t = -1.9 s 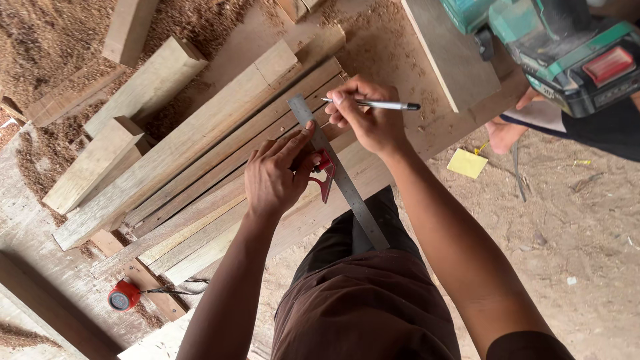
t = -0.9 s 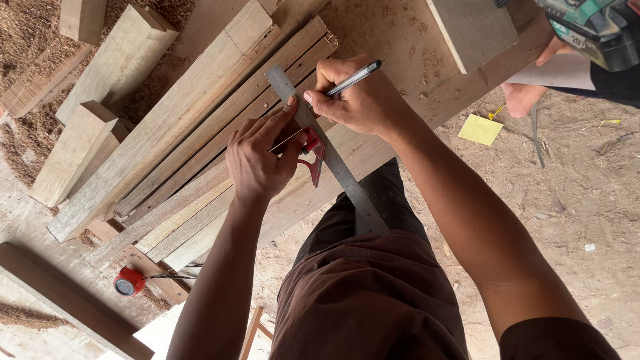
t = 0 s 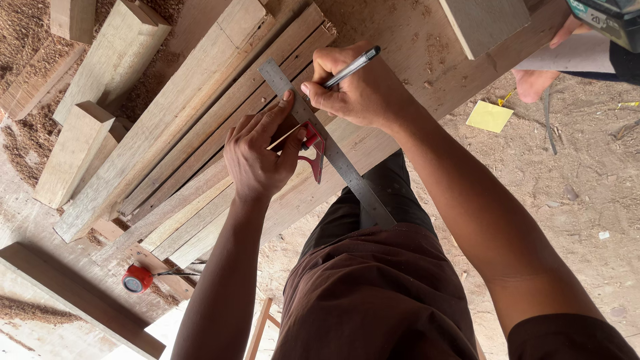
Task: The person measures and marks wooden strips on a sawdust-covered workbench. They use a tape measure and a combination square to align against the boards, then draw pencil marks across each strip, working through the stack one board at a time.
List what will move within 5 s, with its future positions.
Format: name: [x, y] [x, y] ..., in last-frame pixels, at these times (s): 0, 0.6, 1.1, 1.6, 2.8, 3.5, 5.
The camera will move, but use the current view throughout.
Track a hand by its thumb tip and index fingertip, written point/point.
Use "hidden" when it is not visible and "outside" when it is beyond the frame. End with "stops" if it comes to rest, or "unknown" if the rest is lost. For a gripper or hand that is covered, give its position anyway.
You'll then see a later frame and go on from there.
combination square with red head: [322, 145] [323, 145] [323, 146] [323, 144] [404, 159] [413, 159] [250, 216]
pen with black cap: [347, 71] [345, 70] [345, 74] [347, 73] [462, 206] [456, 188] [298, 193]
long pinkish wooden strip: [208, 178] [208, 178] [208, 178] [208, 178] [184, 183] [170, 192] [161, 153]
left hand: [305, 127]/[290, 94] [306, 127]/[290, 94] [306, 127]/[289, 94] [304, 128]/[288, 94] [287, 116]/[250, 69] [282, 118]/[262, 89] [282, 217]/[284, 205]
right hand: [300, 86]/[327, 91] [297, 87]/[322, 90] [298, 89]/[322, 91] [300, 93]/[328, 95] [419, 183]/[439, 184] [416, 168]/[431, 169] [267, 201]/[272, 187]

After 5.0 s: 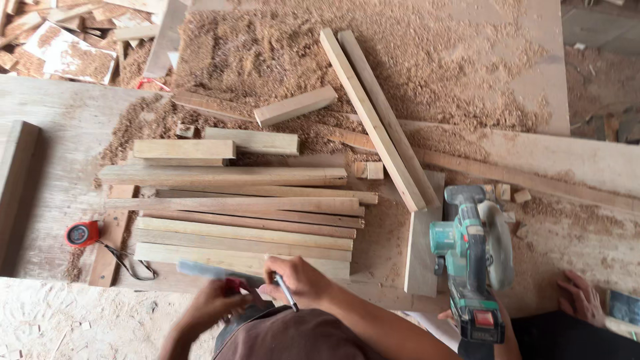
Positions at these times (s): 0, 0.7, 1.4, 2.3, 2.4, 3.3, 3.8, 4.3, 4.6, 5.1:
combination square with red head: [230, 277] [225, 279] [233, 313] [260, 275] [264, 272] [320, 285] [314, 277] [309, 277] stops
pen with black cap: [284, 290] [394, 172] [326, 244] [351, 255] [359, 262] [326, 326] [310, 314] [310, 316] [360, 287] [358, 267]
long pale wooden strip: [371, 120] [363, 118] [219, 252] [229, 243] stops
left hand: [250, 295]/[253, 289] [231, 280]/[239, 292] [231, 320]/[230, 324] [265, 294]/[252, 285] [267, 290]/[254, 283] [314, 277]/[310, 244] [303, 268]/[321, 243] [301, 270]/[311, 251] stops
right hand: [265, 279]/[274, 274] [382, 160]/[401, 163] [302, 251]/[321, 238] [330, 259]/[345, 245] [340, 261]/[354, 251] [322, 304]/[320, 296] [305, 301]/[315, 288] [307, 302]/[321, 290] [350, 271]/[347, 259] [329, 249]/[335, 259]

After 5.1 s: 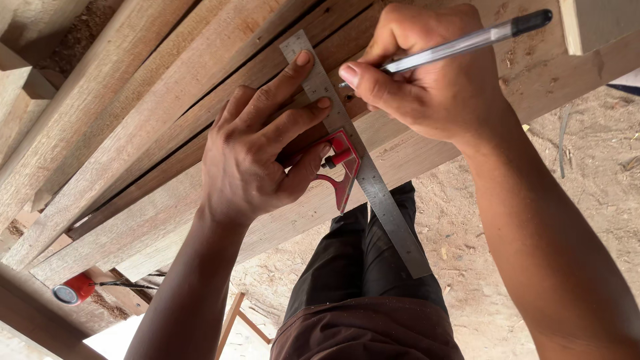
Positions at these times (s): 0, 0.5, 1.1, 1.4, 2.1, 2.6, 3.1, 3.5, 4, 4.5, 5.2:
pen with black cap: [447, 49] [436, 57] [429, 61] [427, 62] [447, 75] [433, 53] [405, 83] [412, 86] [416, 78] [405, 201] [497, 165]
long pale wooden strip: [188, 192] [188, 192] [188, 192] [188, 192] [188, 192] [188, 192] [173, 196] [175, 201] [188, 208] [195, 203] [195, 203]
left hand: [326, 143]/[321, 109] [328, 142]/[322, 109] [327, 142]/[322, 112] [326, 142]/[321, 111] [327, 145]/[319, 116] [326, 145]/[321, 108] [325, 134]/[333, 120] [326, 164]/[323, 157] [322, 138]/[325, 122] [318, 142]/[323, 120] [325, 141]/[327, 122]
right hand: [349, 63]/[377, 74] [336, 67]/[369, 73] [331, 72]/[365, 74] [335, 71]/[363, 74] [349, 115]/[388, 113] [373, 81]/[377, 27] [372, 95]/[369, 48] [376, 99]/[375, 58] [375, 91]/[378, 50] [365, 180]/[367, 162] [407, 98]/[384, 75]

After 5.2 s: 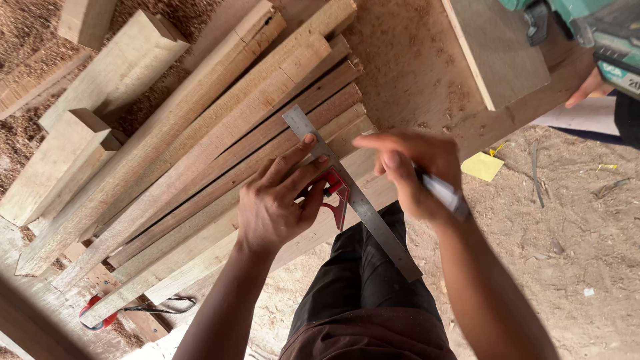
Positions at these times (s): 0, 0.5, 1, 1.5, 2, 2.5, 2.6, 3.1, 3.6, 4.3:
combination square with red head: [345, 190] [344, 189] [344, 190] [344, 190] [344, 191] [344, 191] [344, 191] [344, 190] [342, 188] [442, 225]
pen with black cap: [438, 188] [378, 124] [375, 112] [374, 115] [379, 118] [382, 122] [380, 124] [369, 119] [397, 227] [467, 279]
long pale wooden strip: [222, 228] [222, 228] [222, 228] [222, 228] [222, 228] [222, 228] [222, 228] [222, 228] [222, 228] [179, 254]
left hand: [322, 178]/[323, 164] [322, 182]/[323, 164] [323, 181]/[323, 165] [324, 181]/[323, 165] [325, 182]/[323, 166] [324, 182]/[324, 167] [324, 182]/[325, 167] [323, 183]/[323, 166] [322, 182]/[310, 162] [267, 202]/[242, 166]
right hand: [374, 147]/[360, 132] [331, 139]/[345, 134] [326, 137]/[355, 137] [324, 137]/[354, 137] [324, 139]/[355, 140] [326, 146]/[363, 146] [327, 150]/[365, 148] [325, 155]/[363, 151] [363, 204]/[376, 199] [451, 261]/[465, 251]

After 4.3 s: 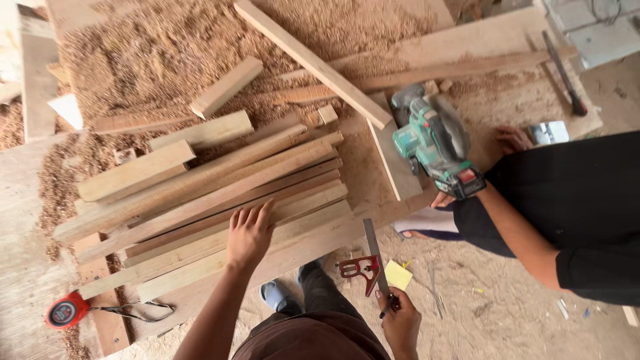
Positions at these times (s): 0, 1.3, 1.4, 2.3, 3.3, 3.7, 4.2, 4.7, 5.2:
combination square with red head: [373, 268] [237, 244] [235, 255] [171, 193] [181, 213] [205, 231] [208, 244] [348, 231] [331, 224]
pen with black cap: [387, 306] [321, 145] [316, 132] [348, 136] [362, 199] [348, 196] [360, 191] [377, 248] [350, 252]
long pale wooden strip: [215, 242] [229, 193] stops
long reddish wooden strip: [312, 63] [312, 63] [312, 63] [258, 109] [219, 224] [228, 241] [232, 251] stops
left hand: [279, 223]/[276, 195] [224, 259]/[246, 250] [223, 259]/[247, 252] [178, 238]/[183, 217] [186, 238]/[193, 224] [201, 253]/[209, 240] [212, 273]/[218, 254] [340, 236]/[331, 239] [326, 226]/[321, 194]
right hand: [378, 291]/[386, 288] [281, 185]/[280, 183] [302, 124]/[307, 117] [334, 151]/[318, 152] [345, 208]/[340, 185] [334, 200]/[331, 186] [338, 192]/[336, 177] [357, 240]/[353, 230] [338, 236]/[338, 226]

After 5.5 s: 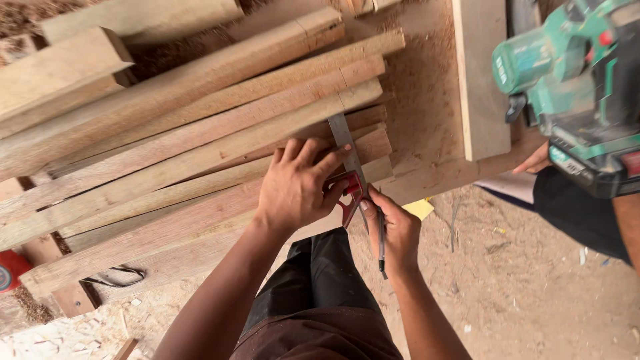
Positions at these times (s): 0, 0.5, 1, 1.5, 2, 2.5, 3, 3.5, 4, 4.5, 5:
combination square with red head: [357, 186] [348, 188] [349, 190] [350, 191] [351, 190] [351, 191] [350, 191] [350, 192] [349, 193] [347, 198] [413, 236]
pen with black cap: [381, 238] [373, 240] [403, 243] [416, 149] [412, 145] [412, 146] [411, 148] [389, 149] [386, 157] [379, 256] [434, 289]
long reddish wooden strip: [208, 212] [208, 212] [208, 212] [208, 212] [208, 212] [208, 212] [208, 212] [208, 212] [208, 212] [208, 212] [194, 208]
left hand: [343, 185]/[346, 147] [335, 186]/[338, 154] [337, 182]/[339, 154] [336, 180]/[339, 153] [337, 179]/[340, 153] [334, 180]/[340, 154] [330, 183]/[335, 157] [329, 183]/[335, 157] [330, 183]/[336, 157] [339, 178]/[313, 135] [324, 180]/[324, 151]
right hand: [365, 201]/[368, 183] [356, 210]/[358, 193] [385, 203]/[378, 187] [360, 140]/[371, 148] [354, 144]/[368, 147] [355, 148]/[363, 147] [353, 150]/[359, 152] [353, 155]/[362, 159] [356, 168]/[371, 171] [355, 227]/[360, 222] [414, 266]/[420, 252]

